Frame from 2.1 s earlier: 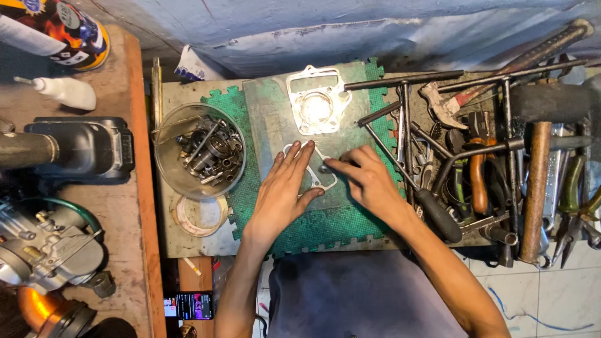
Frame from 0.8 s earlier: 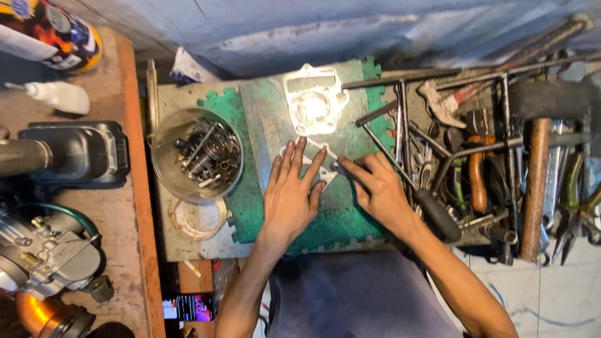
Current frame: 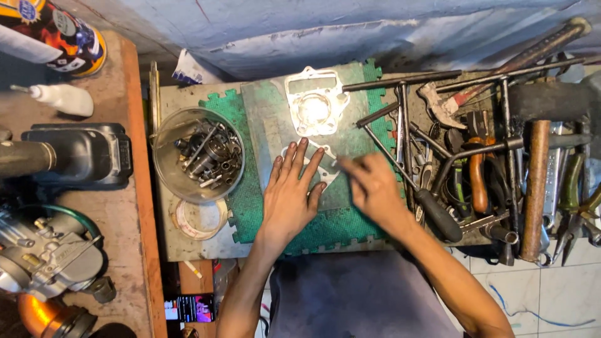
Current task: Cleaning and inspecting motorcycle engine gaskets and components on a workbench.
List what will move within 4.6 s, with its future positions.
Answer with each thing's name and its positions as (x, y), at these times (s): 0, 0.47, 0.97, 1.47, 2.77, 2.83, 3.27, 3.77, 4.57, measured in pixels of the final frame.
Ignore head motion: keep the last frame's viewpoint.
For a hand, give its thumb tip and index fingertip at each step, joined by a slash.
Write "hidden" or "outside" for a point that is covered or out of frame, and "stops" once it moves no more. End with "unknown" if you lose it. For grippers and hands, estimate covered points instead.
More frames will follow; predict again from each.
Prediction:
dull gray metal engine gasket: (308, 169) (312, 169) (300, 200) (368, 198) (371, 241) (373, 236) (399, 220) (413, 212) (360, 171)
small flat metal scraper blade: (343, 167) (354, 168) (359, 173) (384, 184) stops
left hand: (324, 184)/(323, 148) (325, 188)/(321, 160) (309, 236)/(311, 223) (343, 217)/(347, 202) (351, 221)/(353, 203) (347, 213)/(345, 199) (324, 192)/(330, 185) (344, 213)/(358, 212) (291, 201)/(292, 203)
right hand: (350, 179)/(338, 164) (363, 170)/(356, 156) (367, 173)/(362, 161) (393, 191)/(406, 169) (407, 210)/(402, 184) (417, 195)/(419, 180) (455, 186)/(434, 190) (468, 174)/(446, 181) (426, 208)/(407, 176)

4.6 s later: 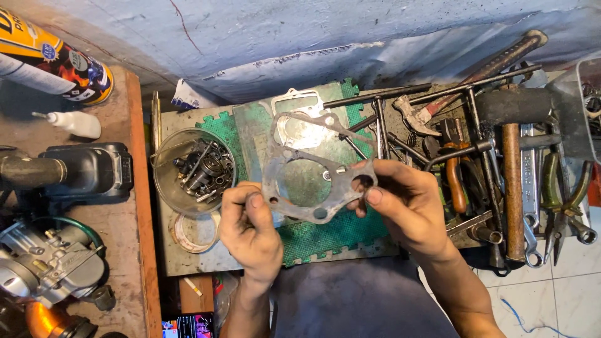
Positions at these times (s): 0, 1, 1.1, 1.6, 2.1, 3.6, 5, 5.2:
dull gray metal engine gasket: (316, 167) (325, 190) (325, 185) (331, 175) (335, 174) (321, 226) (338, 196) (314, 193)
left hand: (259, 197)/(260, 199) (275, 192)/(274, 148) (276, 195)/(281, 153) (285, 199)/(282, 165) (289, 202)/(282, 171) (306, 207)/(312, 204) (299, 189)/(301, 186) (290, 188)/(287, 176)
right hand: (374, 195)/(359, 170) (374, 195)/(359, 179) (377, 196)/(362, 179) (377, 191)/(405, 149) (381, 191)/(392, 169) (322, 219)/(324, 208) (353, 194)/(352, 185) (352, 185)/(351, 172)

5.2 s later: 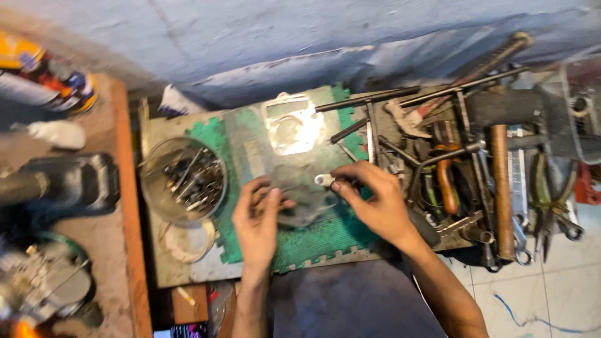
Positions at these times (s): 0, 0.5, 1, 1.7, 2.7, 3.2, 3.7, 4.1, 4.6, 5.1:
dull gray metal engine gasket: (300, 195) (293, 192) (286, 191) (282, 196) stops
small flat metal scraper blade: (333, 180) (331, 181) (331, 178) (301, 179) (295, 169) (295, 174) (293, 173) (294, 172) (295, 177) (289, 167)
left hand: (275, 191)/(272, 179) (302, 205)/(281, 170) (285, 203)/(293, 182) (302, 207)/(275, 169) stops
right hand: (338, 186)/(337, 173) (339, 188)/(338, 172) (346, 188)/(345, 168) (318, 182)/(313, 168) (307, 176)/(300, 159) (310, 183)/(300, 164) (318, 183)/(298, 163) (317, 178)/(298, 161) (320, 186)/(301, 166) (314, 172)/(293, 157)

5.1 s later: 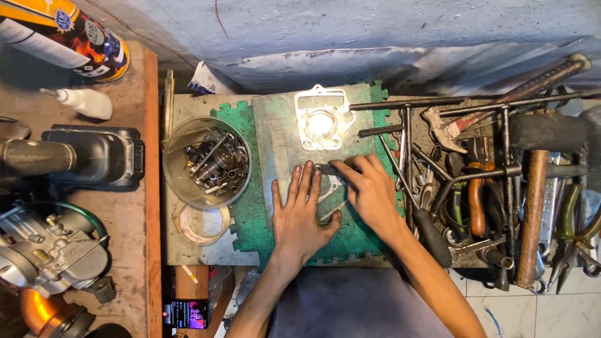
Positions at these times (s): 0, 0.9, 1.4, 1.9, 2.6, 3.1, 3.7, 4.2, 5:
dull gray metal engine gasket: (315, 193) (314, 194) (314, 189) (316, 190) (315, 180) stops
small flat metal scraper blade: (332, 171) (329, 172) (334, 189) (331, 164) (349, 175) (334, 185) (335, 181) (326, 191) (337, 187)
left hand: (336, 213)/(315, 169) (329, 214)/(308, 155) (330, 214)/(309, 155) (330, 216)/(316, 159) (331, 203)/(327, 168) (315, 199)/(313, 171) (316, 199)/(305, 170) stops
right hand: (353, 179)/(335, 159) (348, 178)/(332, 162) (360, 194)/(339, 177) (340, 168)/(340, 156) (361, 180)/(361, 170) (343, 191)/(342, 181) (348, 192)/(349, 190) (339, 200)/(340, 197) (349, 197)/(350, 194)

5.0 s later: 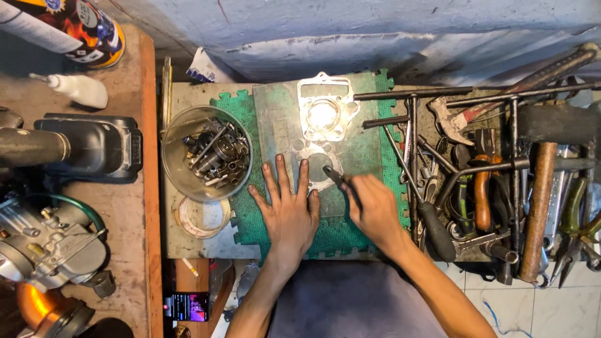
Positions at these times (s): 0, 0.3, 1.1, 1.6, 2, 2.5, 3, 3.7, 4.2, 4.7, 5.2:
small flat metal scraper blade: (336, 178) (327, 189) (345, 164) (331, 180) (348, 159) (339, 165) (341, 162) (352, 160) (346, 185) (351, 180) (355, 184)
left hand: (315, 191)/(304, 160) (315, 192)/(303, 161) (311, 191)/(287, 157) (312, 192)/(287, 157) (311, 193)/(287, 158) (311, 192)/(288, 158) (311, 193)/(288, 159) (311, 194)/(289, 159) (323, 196)/(324, 156) (325, 209)/(338, 161) (332, 201)/(337, 154)
right hand: (348, 189)/(350, 186) (335, 196)/(338, 193) (355, 173)/(358, 170) (341, 188)/(345, 187) (356, 165)/(360, 167) (349, 173)/(353, 174) (350, 170)/(354, 165) (362, 170)/(365, 168) (353, 191)/(350, 171) (356, 183)/(356, 174) (350, 189)/(351, 184)

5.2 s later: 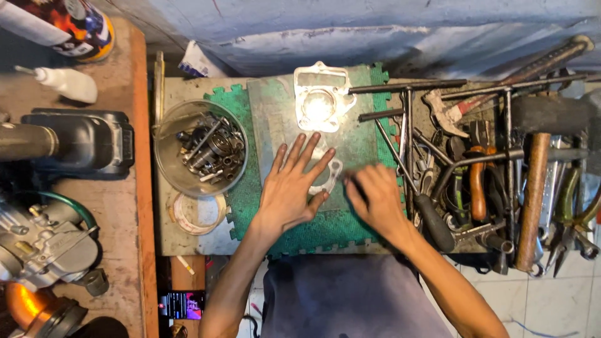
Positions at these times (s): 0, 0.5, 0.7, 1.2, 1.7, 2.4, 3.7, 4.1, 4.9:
small flat metal scraper blade: (351, 177) (354, 175) (347, 167) (339, 191) (343, 192) (342, 191) (344, 191) (351, 175) (353, 165)
right hand: (347, 183)/(347, 178) (350, 181)/(352, 172) (353, 173)/(354, 164) (341, 196)/(340, 185) (341, 196)/(342, 187) (343, 197)/(345, 185) (343, 195)/(346, 186) (351, 178)/(356, 174) (353, 169)/(359, 166)

